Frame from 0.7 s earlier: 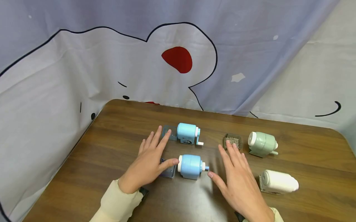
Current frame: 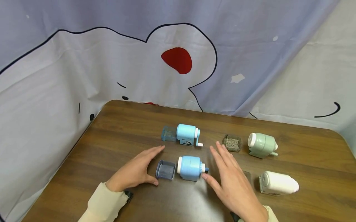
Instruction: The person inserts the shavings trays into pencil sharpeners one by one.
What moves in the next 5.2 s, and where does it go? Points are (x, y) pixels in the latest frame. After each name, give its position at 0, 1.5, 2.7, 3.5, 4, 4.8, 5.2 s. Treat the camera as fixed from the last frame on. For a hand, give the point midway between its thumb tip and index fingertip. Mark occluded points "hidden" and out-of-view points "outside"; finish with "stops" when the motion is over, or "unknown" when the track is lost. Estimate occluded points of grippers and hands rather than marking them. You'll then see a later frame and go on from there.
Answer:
dark blue clear shavings tray: (166, 170) (168, 166) (173, 168) (175, 169) (176, 170) (178, 171) hidden
left hand: (161, 163) (165, 165) (173, 165) (178, 166) (181, 167) (183, 167) (184, 167)
right hand: (204, 159) (193, 165) stops

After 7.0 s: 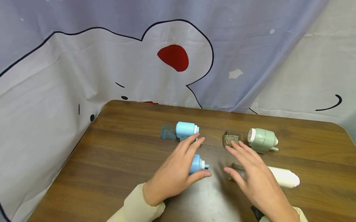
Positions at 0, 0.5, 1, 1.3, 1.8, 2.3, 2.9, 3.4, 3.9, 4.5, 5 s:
grey clear shavings tray: (238, 173) (238, 173) (238, 173) (238, 173) (242, 174) (243, 174) (251, 177) (253, 177) (255, 176) (257, 176) (258, 177)
left hand: (205, 154) (239, 162) (239, 170) (235, 172) (233, 171) (235, 172) (242, 176) (247, 177) (248, 180) (250, 180) (253, 179)
right hand: (222, 157) (249, 161) (264, 164) (264, 169) (267, 173) stops

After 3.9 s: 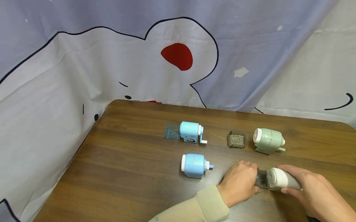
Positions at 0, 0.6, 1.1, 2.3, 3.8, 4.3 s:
left hand: (254, 181) (256, 181) (259, 181) (262, 181) (267, 181) (266, 177)

